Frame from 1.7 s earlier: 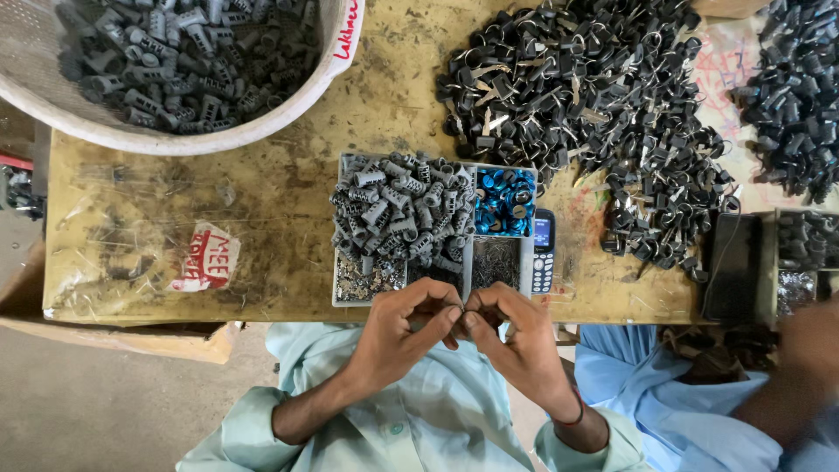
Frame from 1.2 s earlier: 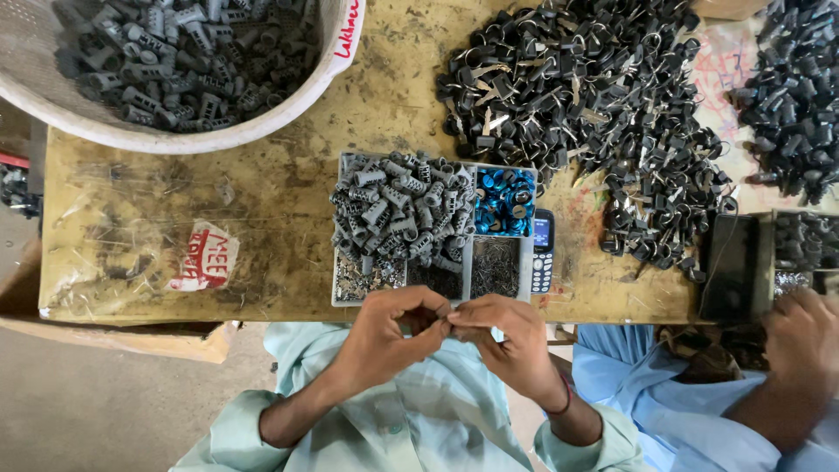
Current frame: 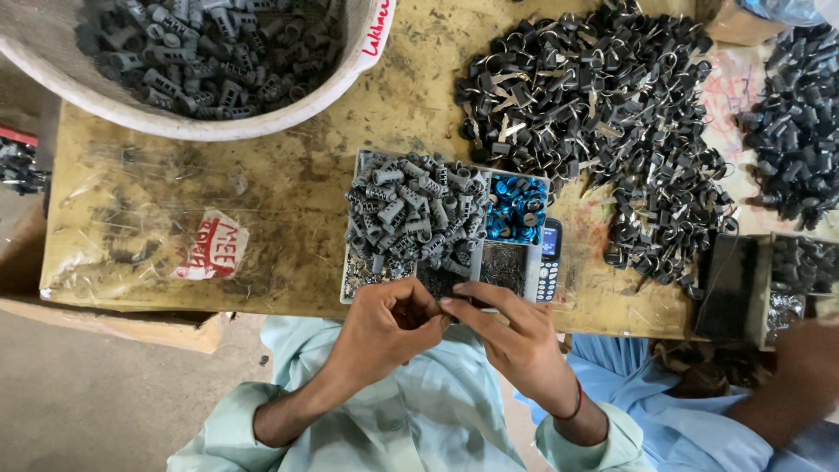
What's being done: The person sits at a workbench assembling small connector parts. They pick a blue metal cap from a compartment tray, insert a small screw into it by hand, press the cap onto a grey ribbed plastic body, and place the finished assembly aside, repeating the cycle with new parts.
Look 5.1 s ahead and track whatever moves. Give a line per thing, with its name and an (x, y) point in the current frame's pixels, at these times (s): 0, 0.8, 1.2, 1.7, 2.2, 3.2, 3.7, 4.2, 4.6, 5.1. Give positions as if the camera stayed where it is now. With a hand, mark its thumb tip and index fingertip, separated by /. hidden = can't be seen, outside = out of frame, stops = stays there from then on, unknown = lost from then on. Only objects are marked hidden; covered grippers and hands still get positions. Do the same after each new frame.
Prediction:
grey ribbed lock cylinder: (446, 307) (460, 322) (456, 319) (458, 301) (456, 309) (439, 302) (448, 303) (442, 308) (441, 315) (452, 323)
blue metal cap: hidden hidden (511, 216) (471, 304) (462, 309) (453, 304) (459, 304) (453, 309) (455, 317) (465, 324)
black-headed keys on a ring: hidden hidden hidden hidden hidden (669, 204) (503, 309) (509, 304) (565, 260) (516, 293)
left hand: (444, 321)/(430, 326) (452, 337)/(457, 323) (451, 327)/(452, 318) (442, 335)/(453, 317) (426, 349)/(456, 322) (444, 311)/(453, 293) (446, 313)/(458, 289) (438, 319)/(451, 296) (446, 328)/(456, 302) (461, 337)/(463, 308)
right hand: (479, 323)/(449, 303) (508, 215)/(508, 202) (521, 209)/(526, 204) (481, 319)/(475, 296) (464, 332)/(456, 298) (716, 180)/(698, 190) (495, 311)/(490, 295) (528, 309)/(525, 282) (582, 275)/(578, 205) (497, 311)/(538, 253)

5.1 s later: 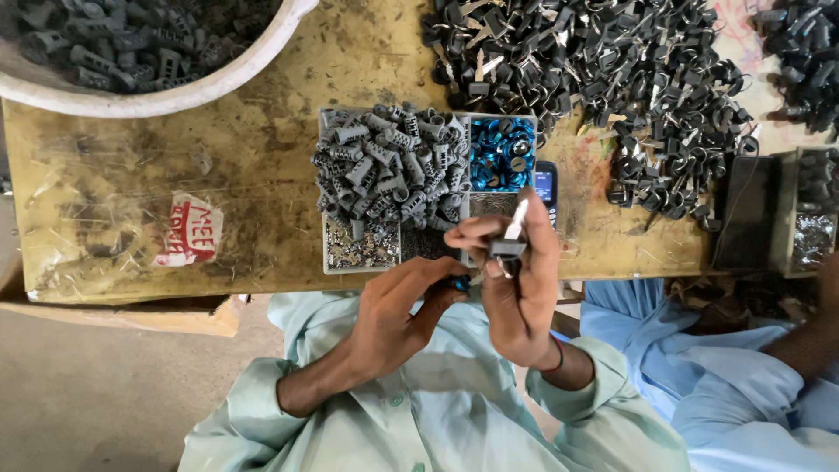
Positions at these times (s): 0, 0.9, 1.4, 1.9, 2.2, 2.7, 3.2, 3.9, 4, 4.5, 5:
black-headed keys on a ring: (509, 245) (535, 377) hidden hidden hidden hidden hidden hidden hidden hidden hidden
left hand: (458, 296)/(455, 267) (449, 330)/(458, 319) (375, 266)/(374, 257) (373, 257)/(367, 254) (371, 264)/(363, 260) (368, 259)/(372, 244) (369, 262)/(368, 239) (369, 265)/(359, 256) (369, 265)/(356, 254) (367, 259)/(363, 248) (361, 272)/(357, 266)
right hand: (490, 266)/(528, 199) (521, 389)/(474, 345) (445, 260)/(442, 246) (456, 258)/(434, 231) (452, 248)/(444, 229) (445, 238)/(447, 228) (446, 249)/(446, 237) (440, 251)/(443, 241) (442, 251)/(445, 241) (439, 257)/(442, 246) (436, 261)/(439, 252)

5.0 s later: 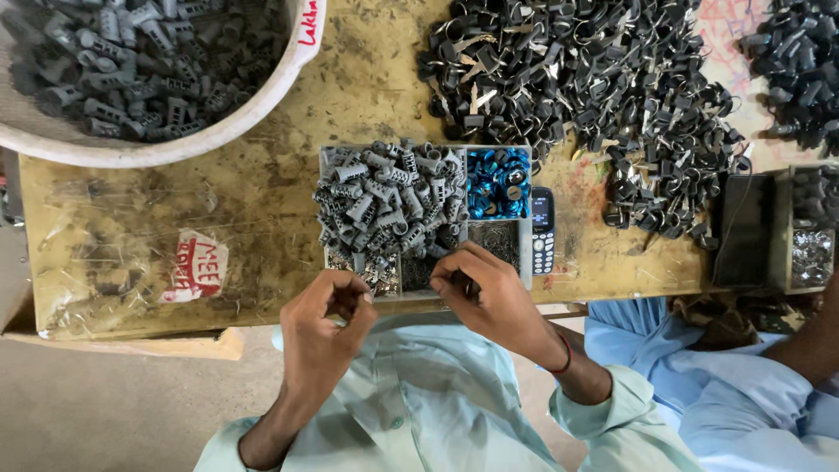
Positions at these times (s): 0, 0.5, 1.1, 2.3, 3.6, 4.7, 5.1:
tiny metal insert: (370, 295) (449, 284) (445, 291) (454, 293) (462, 309) (460, 312) (454, 307)
left hand: (364, 299)/(360, 293) (431, 293)/(443, 277) (431, 294)/(434, 280) (443, 296)/(450, 293) (453, 312)/(458, 312) (452, 312)/(454, 313) (447, 313)/(448, 313)
right hand: (437, 286)/(440, 277) (462, 288)/(455, 284) (456, 292)/(464, 277) (458, 304)/(464, 293) (489, 217)/(493, 199) (467, 315)/(460, 284) (468, 318)/(462, 286)

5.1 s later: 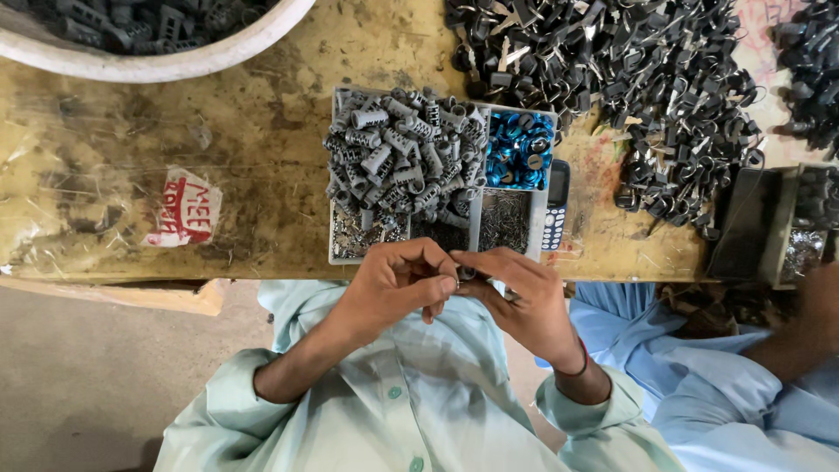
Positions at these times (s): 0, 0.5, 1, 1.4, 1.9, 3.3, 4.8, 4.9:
grey ribbed lock cylinder: (465, 273) (468, 275) (456, 275) (451, 267) (463, 272) (451, 292) (444, 281) hidden
left hand: (448, 282)/(449, 282) (452, 278)/(446, 278) (442, 276)/(441, 270) (436, 261)/(432, 267) (447, 284)/(446, 264) (460, 307)/(468, 277) (446, 291)/(455, 272) (451, 297)/(459, 279)
right hand: (466, 289)/(464, 257) (483, 276)/(465, 254) (486, 284)/(454, 258) (464, 274)/(458, 252) (471, 278)/(473, 256) (470, 298)/(459, 265) (484, 288)/(492, 265) (488, 295)/(493, 267)

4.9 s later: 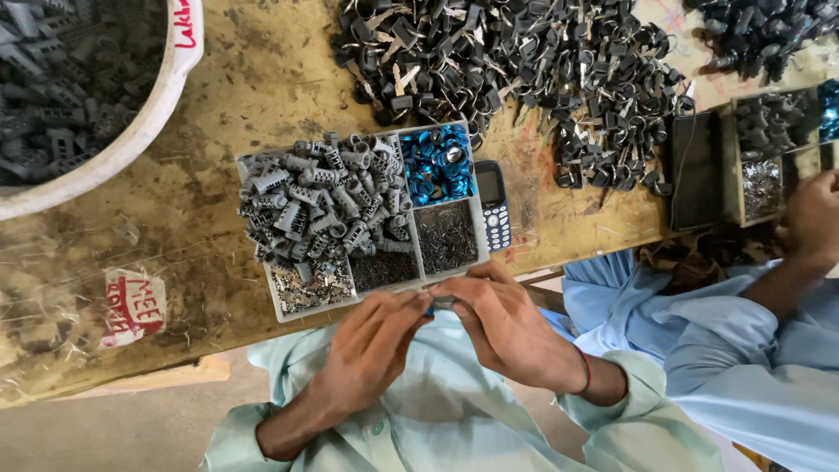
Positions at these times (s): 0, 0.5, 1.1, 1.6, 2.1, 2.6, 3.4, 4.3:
blue metal cap: (427, 311) hidden hidden (539, 206) stops
black-headed keys on a ring: (444, 302) (448, 305) (528, 200) (547, 223) stops
tiny metal insert: hidden hidden hidden hidden hidden hidden (354, 283) (413, 276)
left hand: (420, 318)/(419, 300) (429, 344)/(436, 316) (413, 307)/(407, 254) (378, 311)/(387, 284) (408, 313)/(417, 291) (333, 305)/(331, 289) (350, 306)/(345, 288) (401, 286)/(407, 269)
right hand: (455, 307)/(447, 282) (459, 316)/(440, 289) (555, 204)/(573, 175) (611, 129)/(627, 127) unknown

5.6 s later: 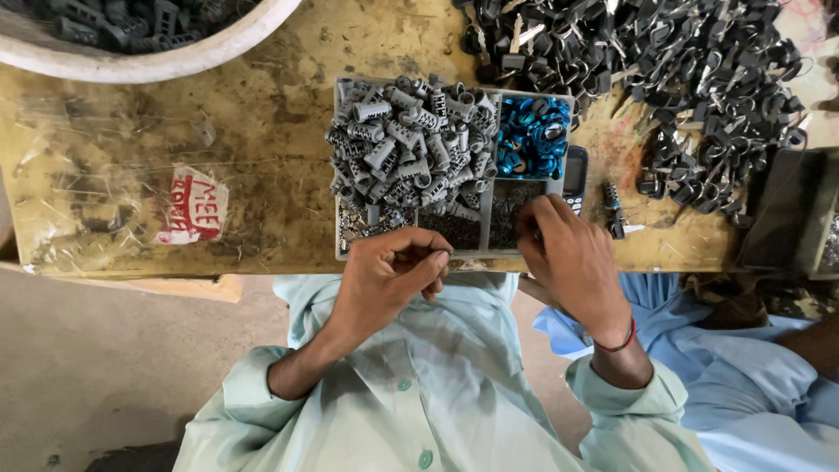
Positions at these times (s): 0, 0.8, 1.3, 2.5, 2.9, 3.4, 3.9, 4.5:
tiny metal insert: (448, 253) (457, 254) (460, 265) (448, 266) (454, 269) (467, 275) stops
left hand: (441, 258)/(449, 253) (443, 255)/(455, 253) (448, 267)/(455, 264) (439, 269)/(445, 267) (444, 271)/(450, 268) (456, 276)/(464, 267) (454, 280)/(458, 268) (453, 277)/(457, 276)
right hand: (525, 237)/(528, 221) (495, 269)/(486, 264) (552, 246)/(547, 231) (525, 225)/(524, 215) (535, 222)/(535, 211) (468, 287)/(475, 276) (468, 284)/(477, 268) (481, 218)/(498, 202)

